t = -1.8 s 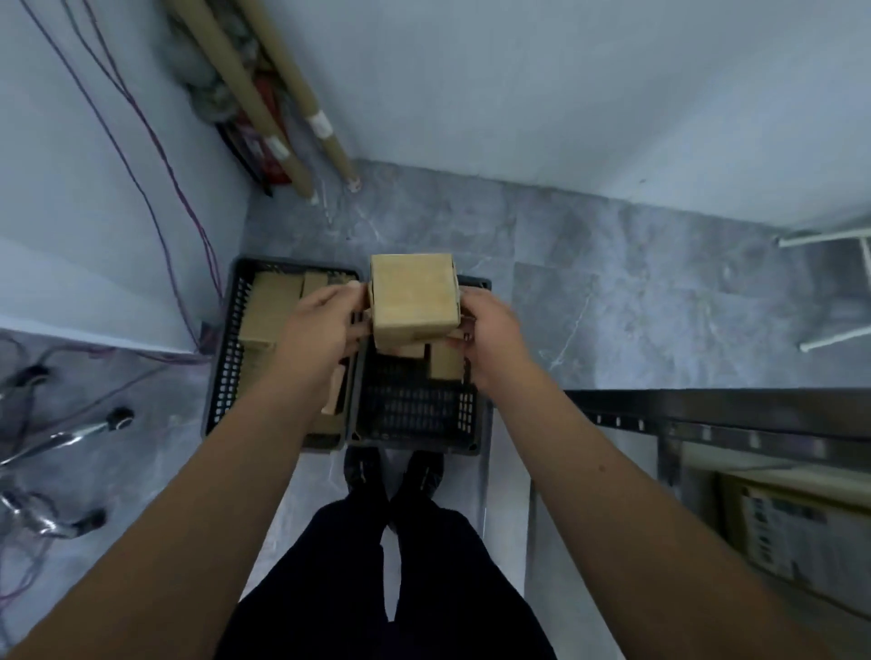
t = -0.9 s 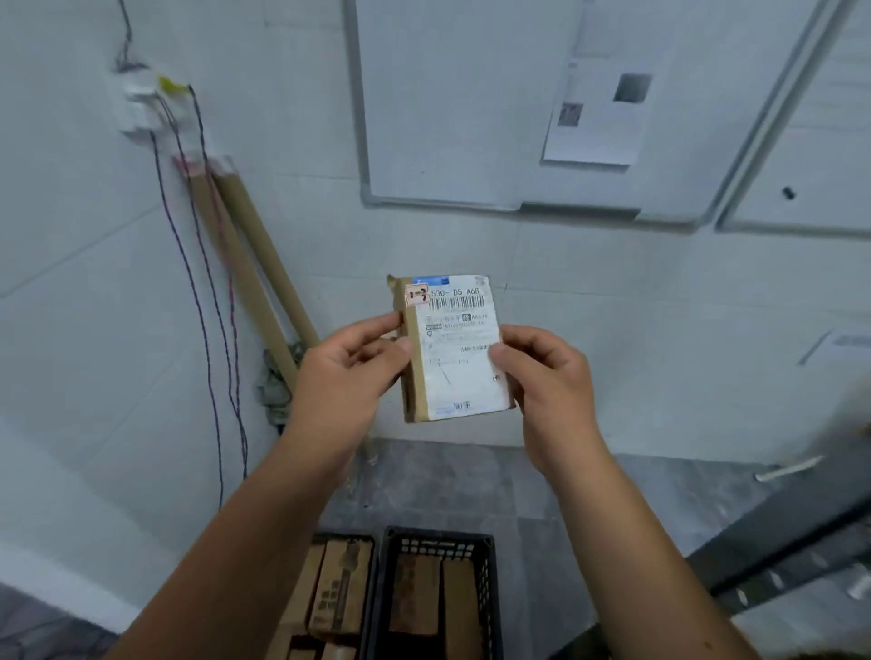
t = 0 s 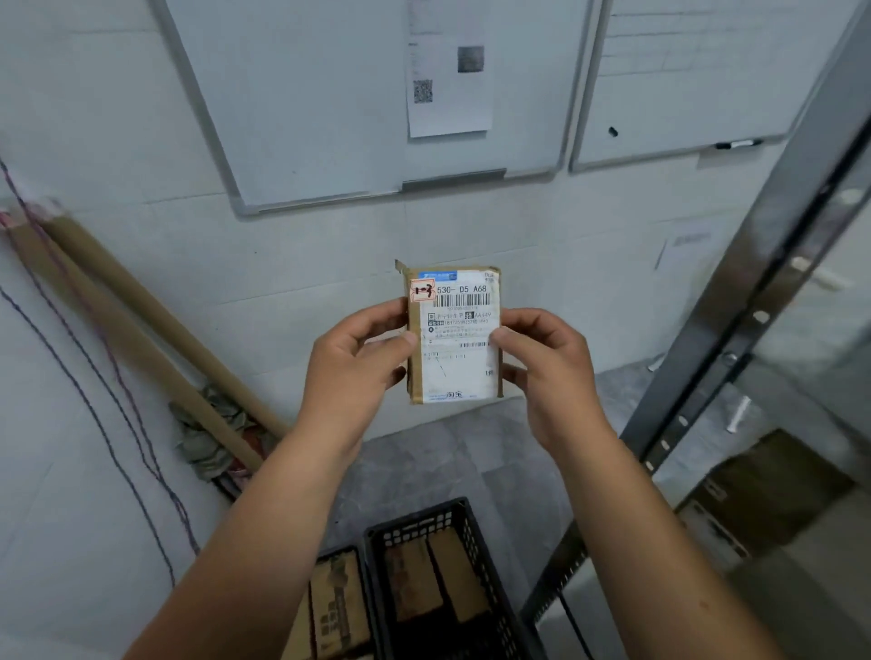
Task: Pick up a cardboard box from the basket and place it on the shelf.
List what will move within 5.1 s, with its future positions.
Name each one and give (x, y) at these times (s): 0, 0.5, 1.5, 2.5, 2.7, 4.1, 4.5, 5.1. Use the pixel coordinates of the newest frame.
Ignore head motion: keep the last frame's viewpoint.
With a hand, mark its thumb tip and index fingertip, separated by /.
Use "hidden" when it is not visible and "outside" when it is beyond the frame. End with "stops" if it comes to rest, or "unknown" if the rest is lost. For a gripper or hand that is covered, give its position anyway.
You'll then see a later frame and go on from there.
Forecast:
small cardboard box with blue-and-white label: (453, 335) (579, 477) hidden hidden hidden hidden hidden hidden
left hand: (408, 338)/(414, 302) (520, 450)/(539, 408) unknown
right hand: (498, 338)/(495, 324) (638, 497)/(648, 464) unknown

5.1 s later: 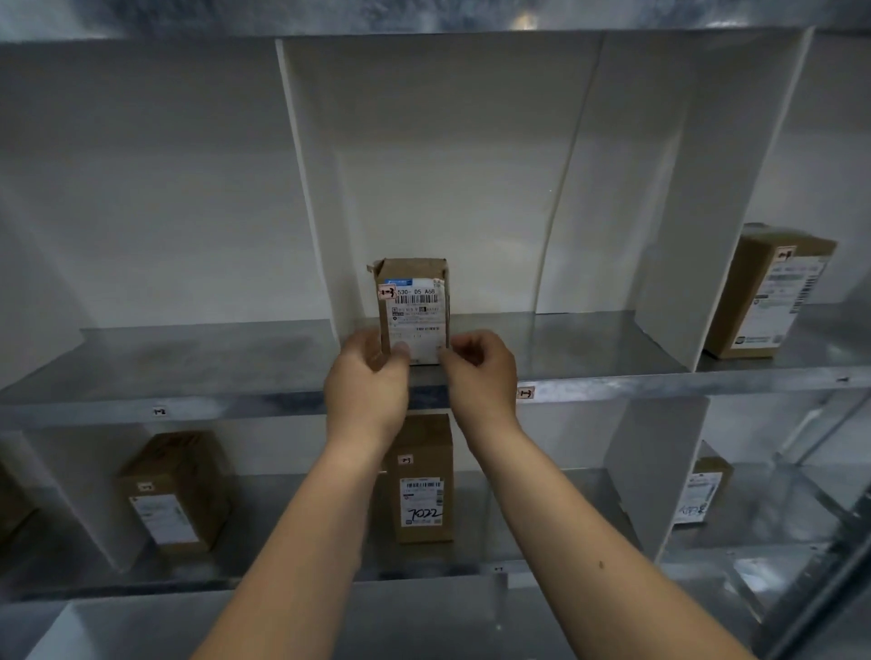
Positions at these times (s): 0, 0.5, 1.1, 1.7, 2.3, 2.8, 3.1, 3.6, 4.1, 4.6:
left hand: (405, 338)/(392, 322) (270, 451)/(281, 447) outside outside outside outside outside outside outside outside
right hand: (443, 350)/(450, 347) (306, 453)/(309, 447) outside outside outside outside outside outside outside outside

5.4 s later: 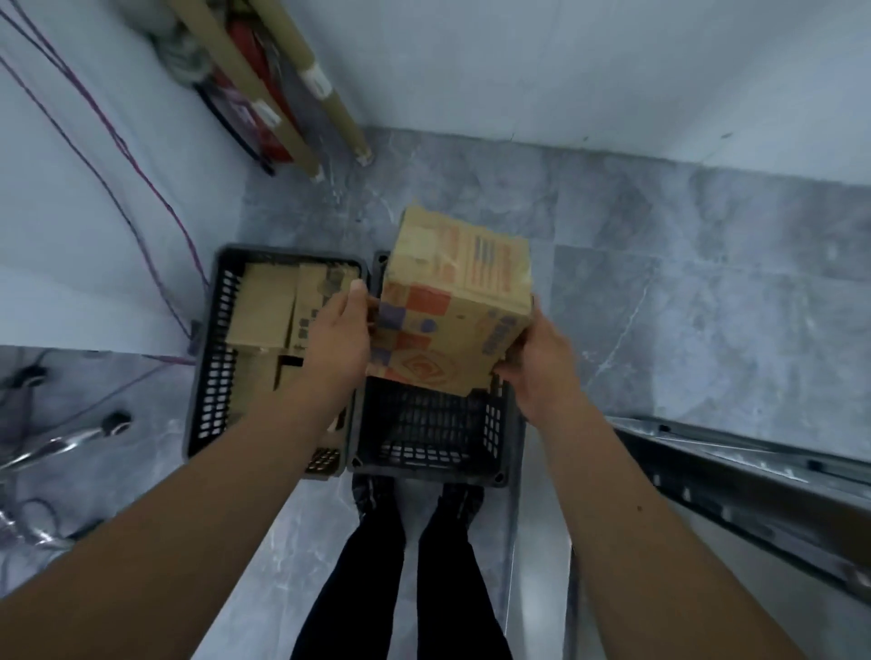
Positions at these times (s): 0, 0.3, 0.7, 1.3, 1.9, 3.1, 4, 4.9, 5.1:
wide cardboard box with red and blue print: (450, 302) (499, 178) hidden hidden hidden hidden hidden hidden hidden
left hand: (356, 277)/(384, 302) (339, 160)/(380, 162) unknown
right hand: (528, 294)/(493, 305) (607, 238)/(564, 239) unknown

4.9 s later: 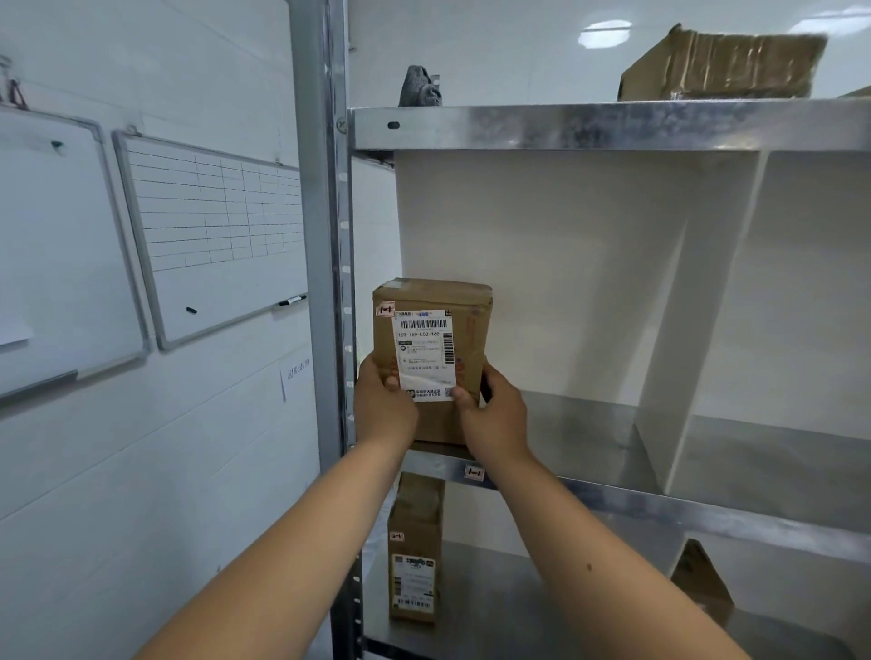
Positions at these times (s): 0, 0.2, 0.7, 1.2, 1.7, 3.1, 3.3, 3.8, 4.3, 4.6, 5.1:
wide cardboard box with red and blue print: (431, 359) (430, 355) (428, 353) (432, 354) (462, 357) hidden hidden hidden hidden hidden hidden
left hand: (383, 385)/(395, 362) (385, 381)/(393, 361) (385, 377)/(389, 350) (421, 389)/(397, 354) (419, 493)/(411, 472) outside outside outside outside outside outside
right hand: (455, 391)/(459, 360) (450, 383)/(456, 354) (444, 379)/(464, 349) (474, 388)/(492, 377) (432, 481)/(432, 464) outside outside outside outside outside outside

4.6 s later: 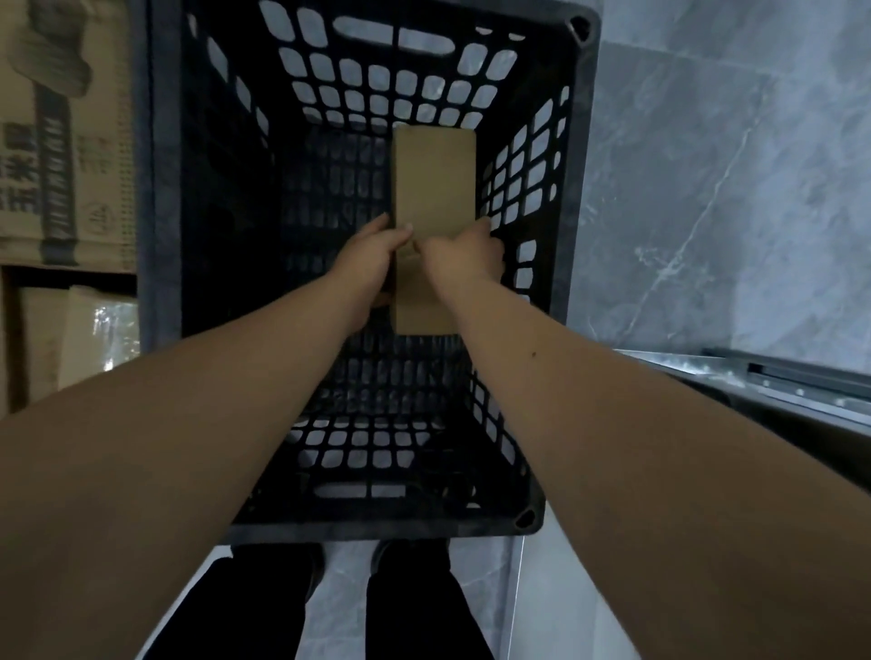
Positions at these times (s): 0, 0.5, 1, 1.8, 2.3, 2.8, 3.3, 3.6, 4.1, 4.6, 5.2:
long narrow cardboard box labeled 0967: (434, 227) (427, 269) hidden hidden hidden hidden hidden hidden hidden hidden hidden
left hand: (415, 229)/(402, 217) (370, 257)/(374, 259) unknown
right hand: (416, 236)/(482, 221) (498, 209)/(477, 274) unknown

